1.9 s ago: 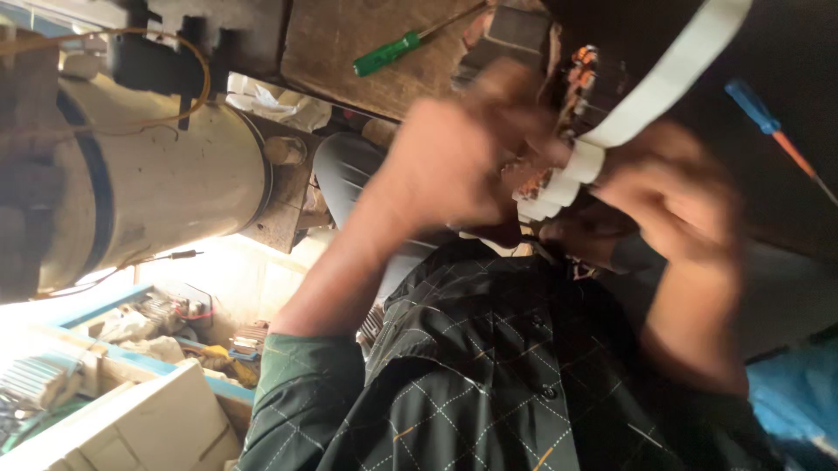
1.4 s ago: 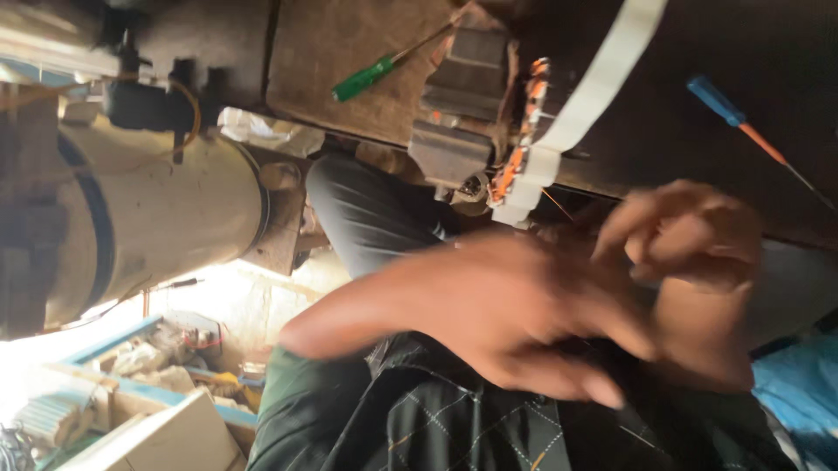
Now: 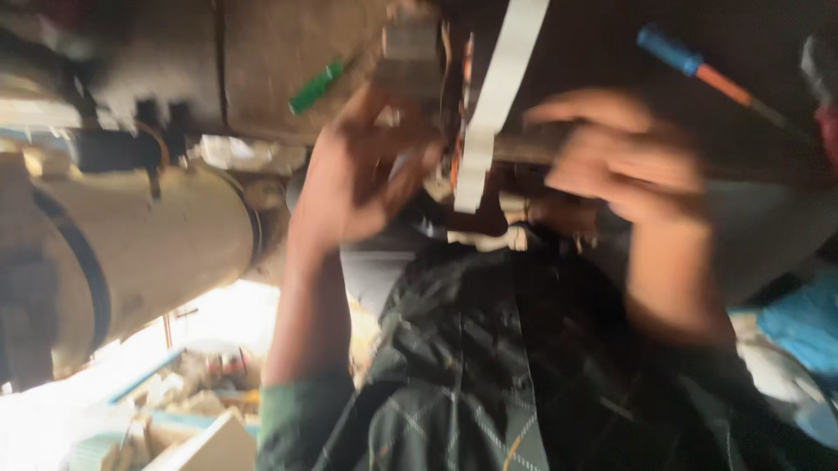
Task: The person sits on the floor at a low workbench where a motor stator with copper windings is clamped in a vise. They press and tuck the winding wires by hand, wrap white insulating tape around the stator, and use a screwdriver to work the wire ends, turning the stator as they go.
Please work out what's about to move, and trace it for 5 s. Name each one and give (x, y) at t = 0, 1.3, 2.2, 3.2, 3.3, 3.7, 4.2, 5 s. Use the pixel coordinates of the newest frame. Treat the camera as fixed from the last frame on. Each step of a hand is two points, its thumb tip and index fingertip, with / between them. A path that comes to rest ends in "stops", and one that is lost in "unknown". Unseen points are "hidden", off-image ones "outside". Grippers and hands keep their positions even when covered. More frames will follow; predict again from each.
blue and orange screwdriver: (710, 76) (731, 86) (665, 162) (687, 201) (688, 204) (707, 172) (685, 180) (591, 201)
motor stator with white insulating strip: (475, 128) (465, 132) (470, 131) (484, 117) (479, 118) (492, 118) (475, 128) (467, 129)
left hand: (427, 168)/(433, 150) (408, 181)/(403, 120) (415, 197)/(421, 163) (447, 180)/(454, 166) (454, 179)/(460, 166) (475, 185)/(478, 126) (438, 196)/(433, 169) (398, 208)/(392, 136)
right hand: (603, 223)/(574, 214) (742, 117)/(741, 89) (598, 171)/(602, 156) (627, 187)/(653, 173) (641, 182)/(661, 174) (651, 162)/(680, 148) (618, 185)/(636, 165) (508, 196)/(524, 188)

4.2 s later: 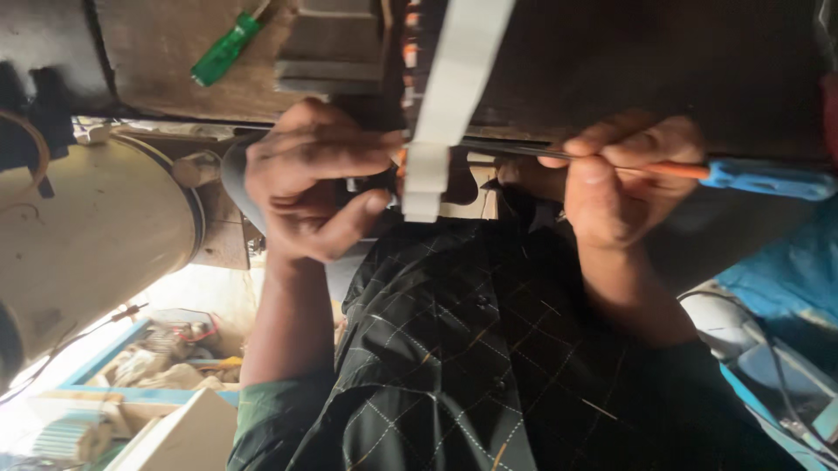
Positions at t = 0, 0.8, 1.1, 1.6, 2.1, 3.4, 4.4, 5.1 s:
blue and orange screwdriver: (674, 170) (566, 210) (593, 182) hidden hidden hidden hidden (668, 18)
motor stator with white insulating strip: (427, 124) (415, 134) (415, 134) (415, 134) (415, 134) (434, 115) (433, 109) (433, 109)
left hand: (390, 196)/(382, 163) (340, 222)/(327, 124) (332, 142)/(299, 52) (398, 72)/(356, 25) (381, 81)/(339, 43) (275, 122)/(232, 68) (284, 132)/(232, 79) (476, 249)/(437, 201)
right hand: (597, 168)/(619, 148) (473, 194)/(491, 187) (500, 164)/(509, 146) (521, 85)/(532, 66) unknown

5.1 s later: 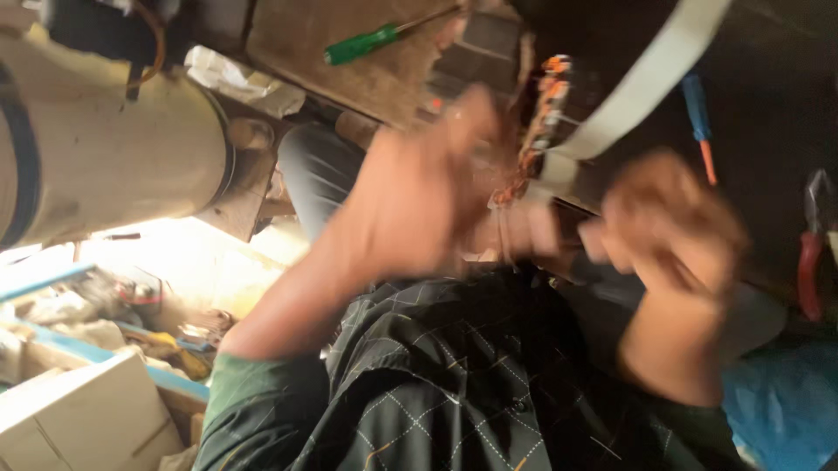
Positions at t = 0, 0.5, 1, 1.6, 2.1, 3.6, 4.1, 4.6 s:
thin copper winding wire: hidden (597, 229) (568, 220) (534, 213) (518, 214) hidden (531, 213) (553, 213)
left hand: (537, 265)/(508, 219) (619, 387)/(626, 355) (634, 390)/(614, 347) (555, 318)/(558, 287) (546, 255)/(543, 233) (531, 331)/(554, 273) (526, 312)/(545, 268) (547, 316)/(563, 269)
right hand: (604, 227)/(591, 218) (734, 291)/(711, 291) (749, 329)/(713, 336) (605, 281)/(594, 260) (570, 284)/(574, 269) (607, 281)/(589, 254) (601, 287)/(582, 278) (645, 281)/(627, 282)

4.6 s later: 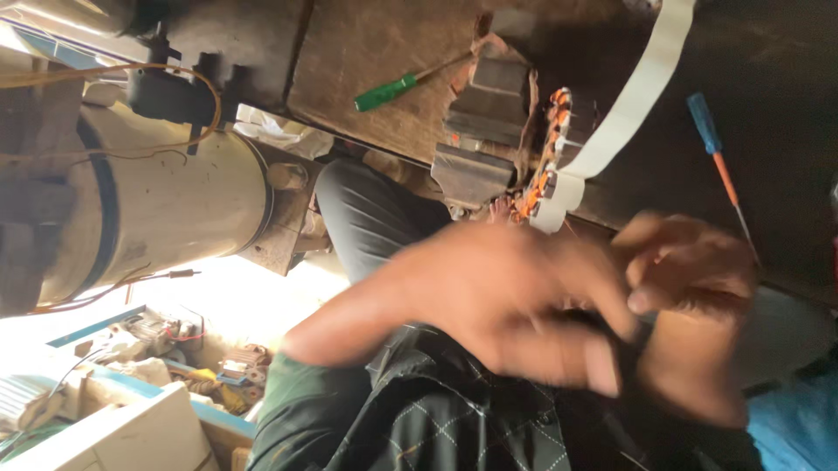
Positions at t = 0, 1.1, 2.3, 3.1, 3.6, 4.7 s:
thin copper winding wire: (574, 230) hidden (617, 241) (542, 231) (554, 236) hidden
left hand: (571, 325)/(584, 280) (520, 256)/(531, 244) (522, 205)/(515, 181) (568, 321)/(560, 292) (571, 342)/(588, 299) (540, 260)/(538, 231)
right hand: (673, 292)/(654, 294) (613, 251)/(596, 238) (694, 299)/(657, 284) (655, 307)/(620, 300) (645, 300)/(633, 293) (628, 280)/(604, 275)

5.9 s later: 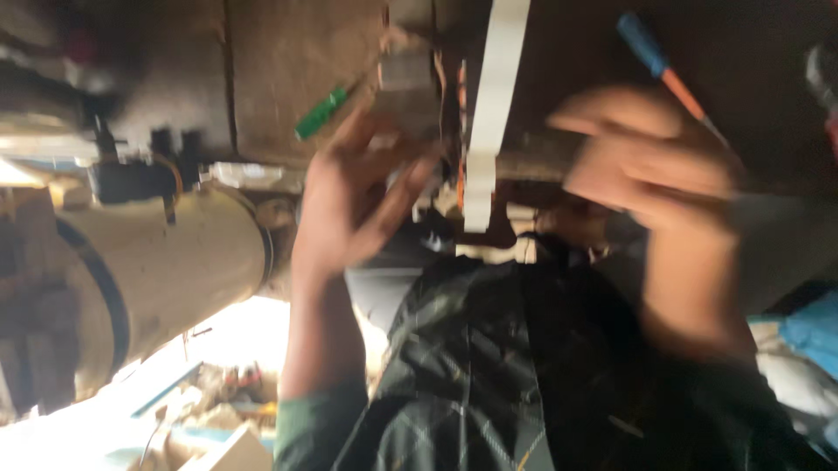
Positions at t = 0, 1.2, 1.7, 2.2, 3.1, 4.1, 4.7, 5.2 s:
motor stator with white insulating strip: (477, 148) (496, 139) (487, 142) (478, 146) stops
left hand: (427, 181)/(425, 165) (496, 197)/(494, 180) (564, 204)/(561, 178) (604, 299)/(611, 271) (471, 300)/(453, 244) (638, 389)/(648, 305) (593, 340)/(603, 289) (621, 358)/(628, 318)
right hand: (597, 191)/(567, 185) (596, 197)/(614, 190) (596, 199)/(602, 193) (624, 202)/(623, 199) (557, 264)/(550, 261) (708, 252)/(691, 246) (674, 245)/(659, 239) (714, 252)/(695, 242)

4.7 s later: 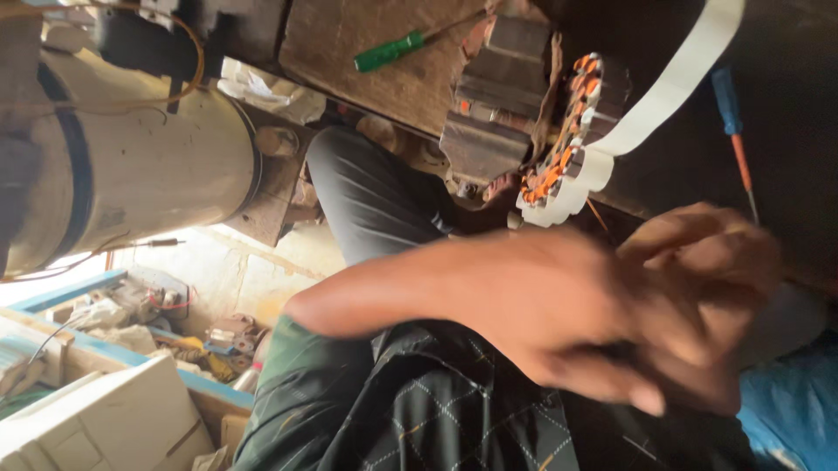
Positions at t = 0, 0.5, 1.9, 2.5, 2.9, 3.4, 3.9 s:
left hand: (637, 367)/(659, 322) (673, 393)/(683, 357) (538, 197)/(556, 146) (609, 262)/(631, 199) (499, 175)/(501, 163) (499, 191)/(498, 170) (522, 213)/(527, 191)
right hand: (695, 298)/(685, 288) (731, 314)/(720, 300) (757, 273)/(752, 249) (751, 304)/(726, 291) (666, 252)/(634, 243) (609, 230)/(602, 203) (614, 244)/(600, 231)

